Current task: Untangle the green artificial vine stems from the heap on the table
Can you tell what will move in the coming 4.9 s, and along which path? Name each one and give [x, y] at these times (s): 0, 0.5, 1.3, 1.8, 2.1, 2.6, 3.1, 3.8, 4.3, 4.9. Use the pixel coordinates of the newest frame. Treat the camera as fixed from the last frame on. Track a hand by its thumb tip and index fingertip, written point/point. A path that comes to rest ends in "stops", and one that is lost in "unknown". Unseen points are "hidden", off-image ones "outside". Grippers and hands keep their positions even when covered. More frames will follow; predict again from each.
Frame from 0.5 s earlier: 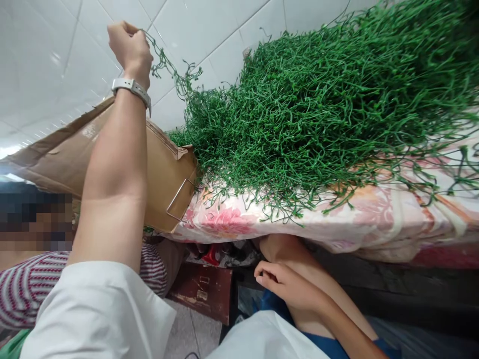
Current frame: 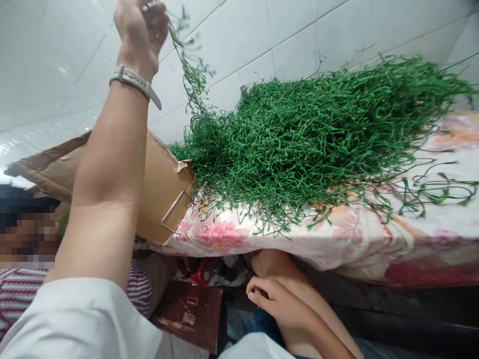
tangled bunch of green vine stems: [190, 72] hidden hidden [275, 250] [263, 241] [246, 238] [251, 234] [225, 248] [211, 238] [235, 220]
left hand: [141, 3]/outside [235, 114]/[232, 114] [226, 177]/[229, 168] [201, 171]/[199, 171] [227, 197]/[235, 181] [230, 218]/[236, 216] [247, 231]/[247, 226] [219, 227]/[219, 236] [201, 218]/[206, 218] [219, 191]/[224, 195]
right hand: [250, 295]/[252, 302] [252, 274]/[250, 276] [233, 199]/[250, 207] [284, 233]/[289, 245] [263, 220]/[267, 223] [256, 248]/[266, 226] [258, 232]/[262, 221] [316, 202]/[314, 212] [246, 185]/[253, 144] [230, 192]/[226, 185]

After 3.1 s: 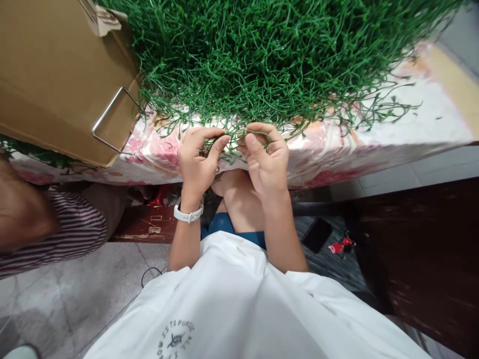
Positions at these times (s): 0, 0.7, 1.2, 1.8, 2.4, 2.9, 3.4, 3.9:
tangled bunch of green vine stems: [234, 142] [199, 159] [180, 149] [212, 128] [214, 139] [243, 62] [271, 34] [253, 47]
left hand: [230, 136]/[227, 134] [192, 134]/[191, 146] [162, 116]/[169, 124] [190, 76]/[196, 91] [207, 90]/[212, 113] outside unknown
right hand: [247, 133]/[245, 128] [342, 78]/[314, 109] [248, 49]/outside [212, 72]/[201, 69] [216, 36]/[233, 82] outside unknown

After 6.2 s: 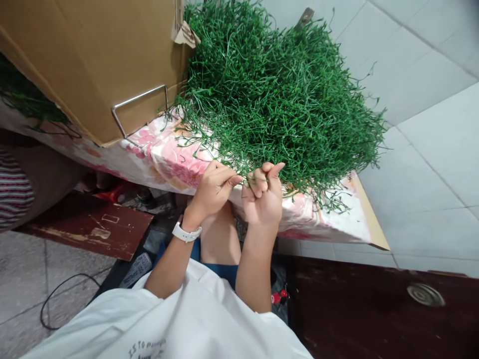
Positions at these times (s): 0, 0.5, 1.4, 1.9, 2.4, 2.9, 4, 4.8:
tangled bunch of green vine stems: [241, 172] [258, 178] [199, 153] [210, 154] [218, 159] [233, 161] [230, 165] [234, 164]
left hand: [246, 177]/[232, 189] [254, 179]/[236, 191] [188, 160]/[179, 177] [211, 161]/[207, 173] [213, 138]/[215, 161] [234, 151]/[226, 173] [228, 144]/[220, 165] [237, 141]/[225, 165]
right hand: [283, 151]/[265, 171] [308, 163]/[293, 195] [308, 153]/[291, 172] [320, 132]/[306, 138] [294, 147]/[293, 144] [234, 156]/[235, 162] [272, 148]/[264, 146] [238, 149]/[235, 152]

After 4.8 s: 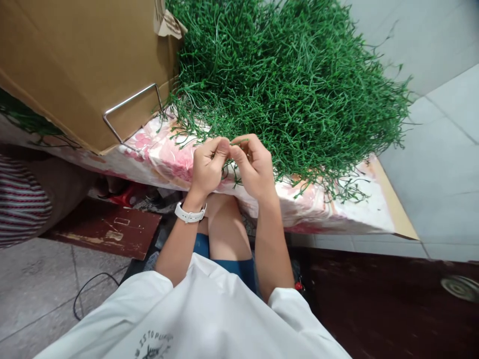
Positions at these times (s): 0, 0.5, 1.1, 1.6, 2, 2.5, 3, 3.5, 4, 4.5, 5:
tangled bunch of green vine stems: [231, 162] [237, 165] [200, 136] [200, 134] [207, 142] [219, 145] [231, 152] [226, 150] [234, 146] [224, 153] [217, 140]
left hand: [231, 138]/[223, 163] [244, 149]/[235, 165] [171, 88]/[183, 118] [155, 101]/[176, 116] [175, 122]/[185, 119] [211, 133]/[215, 127] [223, 137]/[221, 145] [223, 137]/[221, 144] [228, 128]/[227, 132] [218, 146]/[223, 144] [207, 121]/[205, 121]
right hand: [233, 146]/[232, 149] [242, 163]/[244, 177] [327, 199]/[307, 209] [412, 117]/[373, 124] [238, 80]/[253, 98] [225, 123]/[215, 129] [253, 103]/[252, 131] [284, 121]/[278, 136] [260, 121]/[258, 112] [221, 141]/[250, 159] [269, 114]/[275, 121]

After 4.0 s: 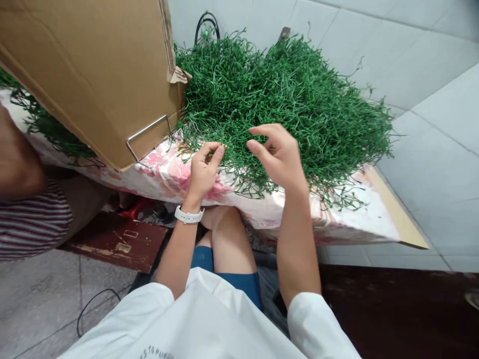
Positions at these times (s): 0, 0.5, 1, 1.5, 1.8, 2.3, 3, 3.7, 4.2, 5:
tangled bunch of green vine stems: [231, 162] [222, 168] [217, 157] [217, 163] [216, 168] [218, 171] [218, 174] [216, 166] [225, 171] [195, 155]
left hand: [224, 148]/[224, 151] [218, 162]/[221, 161] [208, 142]/[206, 142] [213, 147]/[212, 148] [214, 149]/[214, 152] [218, 156]/[217, 160] [211, 161]/[215, 164] [214, 142]/[215, 150] [227, 157]/[228, 164] [175, 129]/[177, 143]
right hand: [248, 141]/[248, 134] [217, 158]/[244, 172] [253, 137]/[261, 140] [214, 155]/[217, 153] [209, 162]/[218, 164] [219, 165]/[236, 177] [219, 212]/[238, 218] [258, 141]/[261, 138] [222, 157]/[226, 164] [384, 130]/[360, 136]

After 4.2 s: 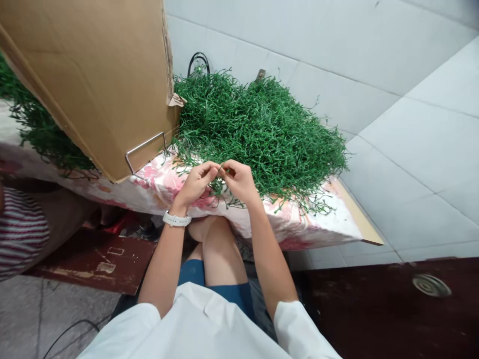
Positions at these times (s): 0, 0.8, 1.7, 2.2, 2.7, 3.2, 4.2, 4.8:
tangled bunch of green vine stems: [219, 182] [192, 168] [193, 180] [201, 177] [213, 185] [201, 182] [236, 186] [242, 188]
left hand: [222, 169]/[221, 175] [176, 145]/[175, 157] [184, 156]/[181, 160] [181, 146]/[186, 148] [198, 153]/[195, 161] [182, 145]/[187, 147] [208, 142]/[213, 143] [216, 157]/[223, 157]
right hand: [216, 170]/[219, 175] [333, 152]/[320, 155] [254, 158]/[247, 176] unknown

